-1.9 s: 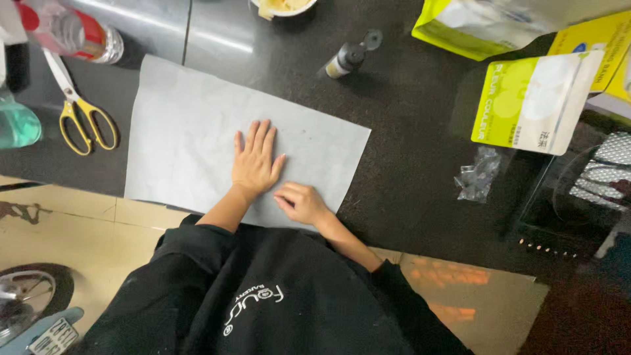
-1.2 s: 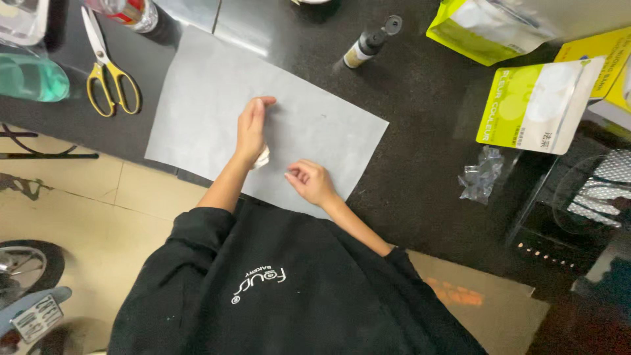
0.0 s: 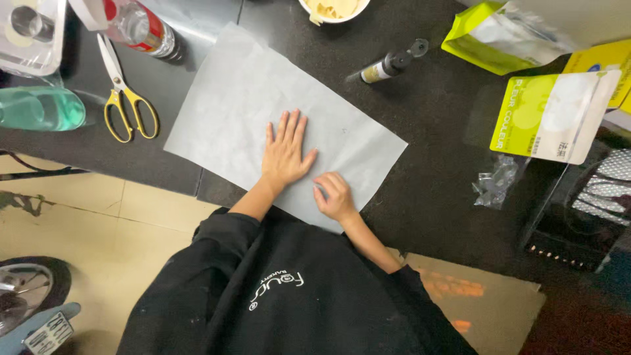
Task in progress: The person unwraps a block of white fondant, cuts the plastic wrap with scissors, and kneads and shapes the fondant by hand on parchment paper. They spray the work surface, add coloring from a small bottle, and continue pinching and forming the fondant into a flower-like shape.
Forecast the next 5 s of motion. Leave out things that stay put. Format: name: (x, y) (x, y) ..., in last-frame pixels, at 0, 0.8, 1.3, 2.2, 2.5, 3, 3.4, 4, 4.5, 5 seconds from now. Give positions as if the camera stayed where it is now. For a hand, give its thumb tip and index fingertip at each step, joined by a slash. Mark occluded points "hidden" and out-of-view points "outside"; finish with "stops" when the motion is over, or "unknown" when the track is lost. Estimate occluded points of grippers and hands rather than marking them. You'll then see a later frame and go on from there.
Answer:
white fondant lump with orange coloring: (285, 169) (287, 160) (286, 187) hidden hidden hidden (290, 177) (288, 200) (285, 184) (257, 183)
sheet of parchment paper: (281, 128) (299, 134) (299, 134) (299, 145) (297, 141) (298, 146) stops
left hand: (316, 154)/(302, 118) (267, 130)/(272, 113) (267, 153)/(313, 149) (304, 162)/(303, 131) (309, 151)/(296, 119) (308, 149)/(294, 115) (279, 142)/(289, 123) (261, 153)/(313, 154) (261, 129)/(272, 164) (262, 132)/(261, 162)
right hand: (316, 187)/(317, 181) (290, 159)/(289, 148) (297, 184)/(301, 173) (302, 198)/(300, 192) (305, 200)/(301, 192) (303, 199)/(301, 195) (290, 178)/(287, 163) (298, 186)/(294, 184) (272, 198)/(289, 182) (290, 220)/(300, 216)

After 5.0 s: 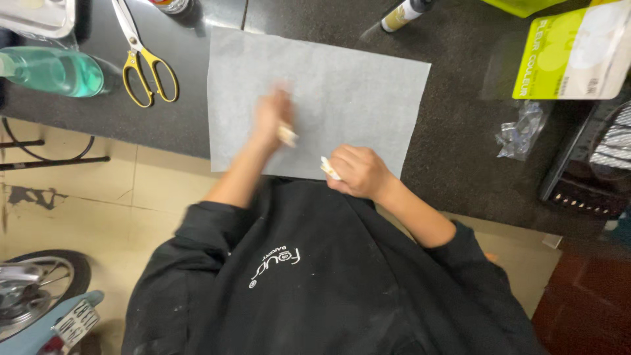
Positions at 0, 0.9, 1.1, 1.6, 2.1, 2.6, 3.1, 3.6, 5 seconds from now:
white fondant lump with orange coloring: (287, 135) (307, 147) (321, 140) (330, 149) (336, 155) (331, 130) (329, 161) (335, 161) (270, 151)
left hand: (287, 84)/(287, 116) (287, 104)/(299, 134) (306, 118)/(318, 114) (329, 150)/(323, 151) (327, 141)/(342, 148) (303, 116)/(318, 121) (330, 142)/(331, 139) (332, 173)/(327, 159) (274, 160)/(273, 147)
right hand: (324, 168)/(334, 163) (303, 164)/(311, 136) (324, 151)/(322, 126) (331, 159)/(336, 145) (361, 154)/(346, 159) (354, 146)/(358, 129) (337, 171)/(332, 141) (343, 172)/(336, 146) (270, 162)/(258, 140)

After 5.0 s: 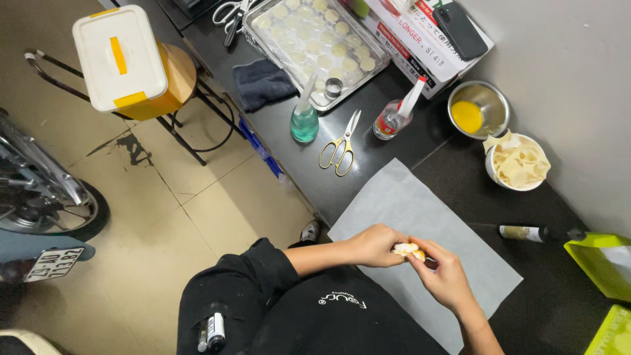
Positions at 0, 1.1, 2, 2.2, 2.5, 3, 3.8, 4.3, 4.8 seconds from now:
white fondant lump with orange coloring: (407, 250) (454, 254) (483, 281) (466, 246) (490, 280) (482, 290) (462, 290) (491, 284) (484, 284)
left hand: (404, 258)/(405, 249) (454, 272)/(459, 252) (474, 267)/(474, 278) (453, 236)/(463, 246) (474, 291)/(484, 270) (469, 298)/(466, 286) (462, 301)/(452, 283) (470, 281)/(484, 274) (467, 276)/(458, 283)
right hand: (408, 257)/(407, 237) (449, 269)/(476, 241) (504, 292)/(498, 283) (522, 304)/(528, 293) (479, 289)/(500, 266) (484, 291)/(489, 285) (461, 293)/(475, 288) (508, 307)/(518, 273) (507, 281)/(512, 277)

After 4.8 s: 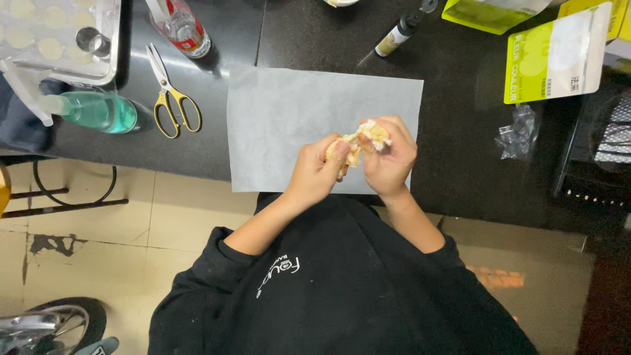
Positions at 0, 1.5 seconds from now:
white fondant lump with orange coloring: (359, 141) (352, 155)
left hand: (343, 144)/(347, 153) (356, 178)/(354, 161)
right hand: (368, 126)/(373, 118) (351, 165)/(340, 133)

